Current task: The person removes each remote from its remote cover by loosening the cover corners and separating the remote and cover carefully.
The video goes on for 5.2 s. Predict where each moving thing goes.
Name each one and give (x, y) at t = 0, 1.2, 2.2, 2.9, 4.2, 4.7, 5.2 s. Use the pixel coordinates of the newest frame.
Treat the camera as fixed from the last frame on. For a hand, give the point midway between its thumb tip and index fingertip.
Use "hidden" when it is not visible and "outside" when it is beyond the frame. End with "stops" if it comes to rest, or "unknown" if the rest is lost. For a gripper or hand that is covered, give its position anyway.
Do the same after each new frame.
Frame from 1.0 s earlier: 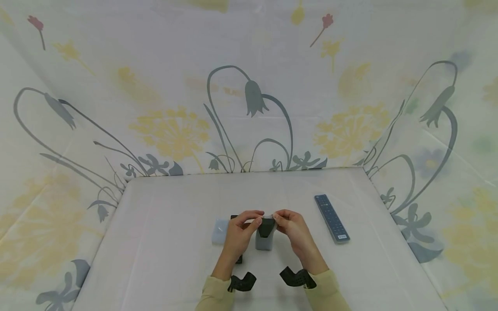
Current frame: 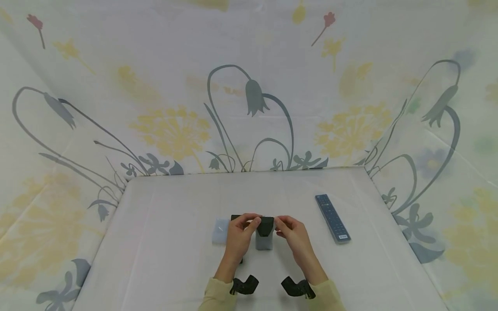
left hand: (263, 217) (259, 223) (258, 225) (257, 226) (257, 225) (257, 227) (257, 230)
right hand: (276, 218) (277, 223) (276, 225) (274, 225) (275, 226) (276, 227) (275, 231)

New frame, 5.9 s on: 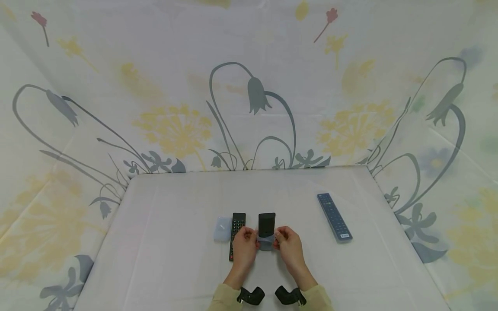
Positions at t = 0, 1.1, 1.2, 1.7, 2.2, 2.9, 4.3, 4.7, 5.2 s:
black remote control: (266, 227) (266, 228) (266, 228) (266, 227) (266, 229) (267, 228) (276, 224) (281, 223) (277, 220)
left hand: (258, 231) (259, 234) (259, 235) (259, 235) (259, 235) (259, 237) (264, 232) (268, 237) (269, 234)

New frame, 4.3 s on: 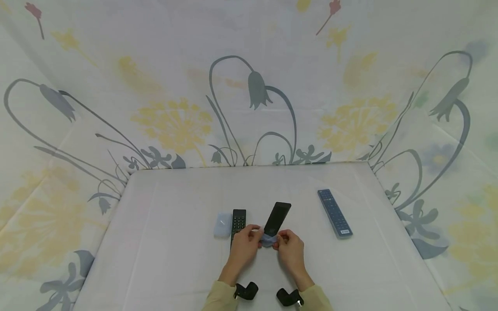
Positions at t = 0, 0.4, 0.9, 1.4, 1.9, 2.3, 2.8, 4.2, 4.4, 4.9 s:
black remote control: (276, 220) (281, 220) (278, 216) (280, 215) (286, 217) (289, 224) (288, 227) stops
translucent light blue remote cover: (268, 240) (268, 238) (268, 235) (262, 230) (264, 226) (263, 224) (262, 218) (259, 217) stops
left hand: (264, 228) (268, 233) (269, 231) (267, 228) (266, 227) (265, 225) (259, 224) (254, 222) stops
right hand: (279, 235) (280, 234) (280, 232) (281, 226) (280, 219) (283, 218) (282, 220) stops

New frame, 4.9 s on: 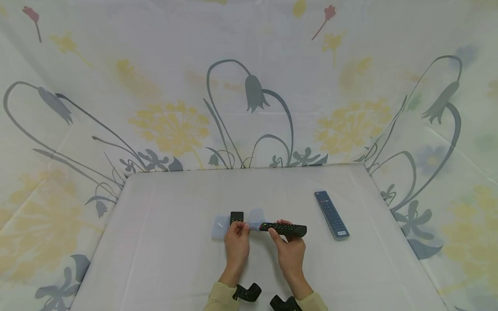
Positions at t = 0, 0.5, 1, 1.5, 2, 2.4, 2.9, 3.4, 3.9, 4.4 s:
translucent light blue remote cover: (254, 219) (253, 220) (253, 220) (253, 219) (253, 219) (251, 223) (250, 223) (248, 230) stops
left hand: (250, 226) (248, 225) (247, 224) (247, 223) (251, 216) (255, 221) (252, 224) (244, 224) stops

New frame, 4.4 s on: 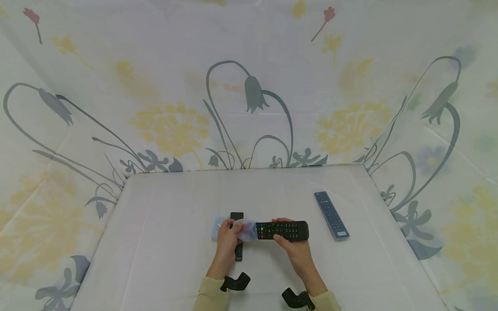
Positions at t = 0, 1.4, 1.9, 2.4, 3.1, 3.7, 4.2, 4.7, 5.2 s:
black remote control: (280, 230) (285, 227) (286, 226) (291, 225) (287, 226) (285, 227) stops
translucent light blue remote cover: (247, 230) (254, 219) (255, 219) (257, 220) (255, 218) (254, 218) (252, 217) stops
left hand: (242, 222) (260, 224) (258, 222) (260, 225) (253, 222) (251, 221) (249, 220) stops
right hand: (278, 227) (284, 224) (285, 222) (290, 220) (286, 222) (284, 222) stops

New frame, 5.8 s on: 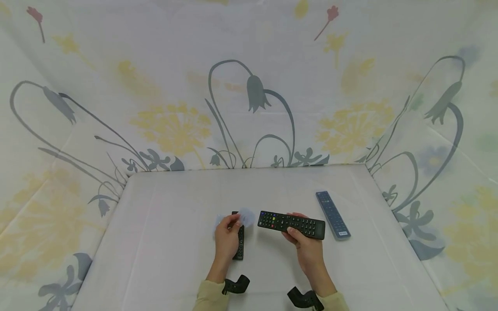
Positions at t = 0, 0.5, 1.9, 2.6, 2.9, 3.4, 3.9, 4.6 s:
black remote control: (290, 225) (292, 223) (286, 232) (275, 236) (272, 236) (269, 235) stops
translucent light blue remote cover: (246, 218) (247, 219) (257, 234) stops
left hand: (243, 219) (242, 219) (253, 232) (252, 227) (255, 228) (258, 236) (260, 238) (257, 229)
right hand: (292, 221) (296, 220) (294, 222) (282, 228) (278, 228) (276, 231) (276, 231) (290, 225)

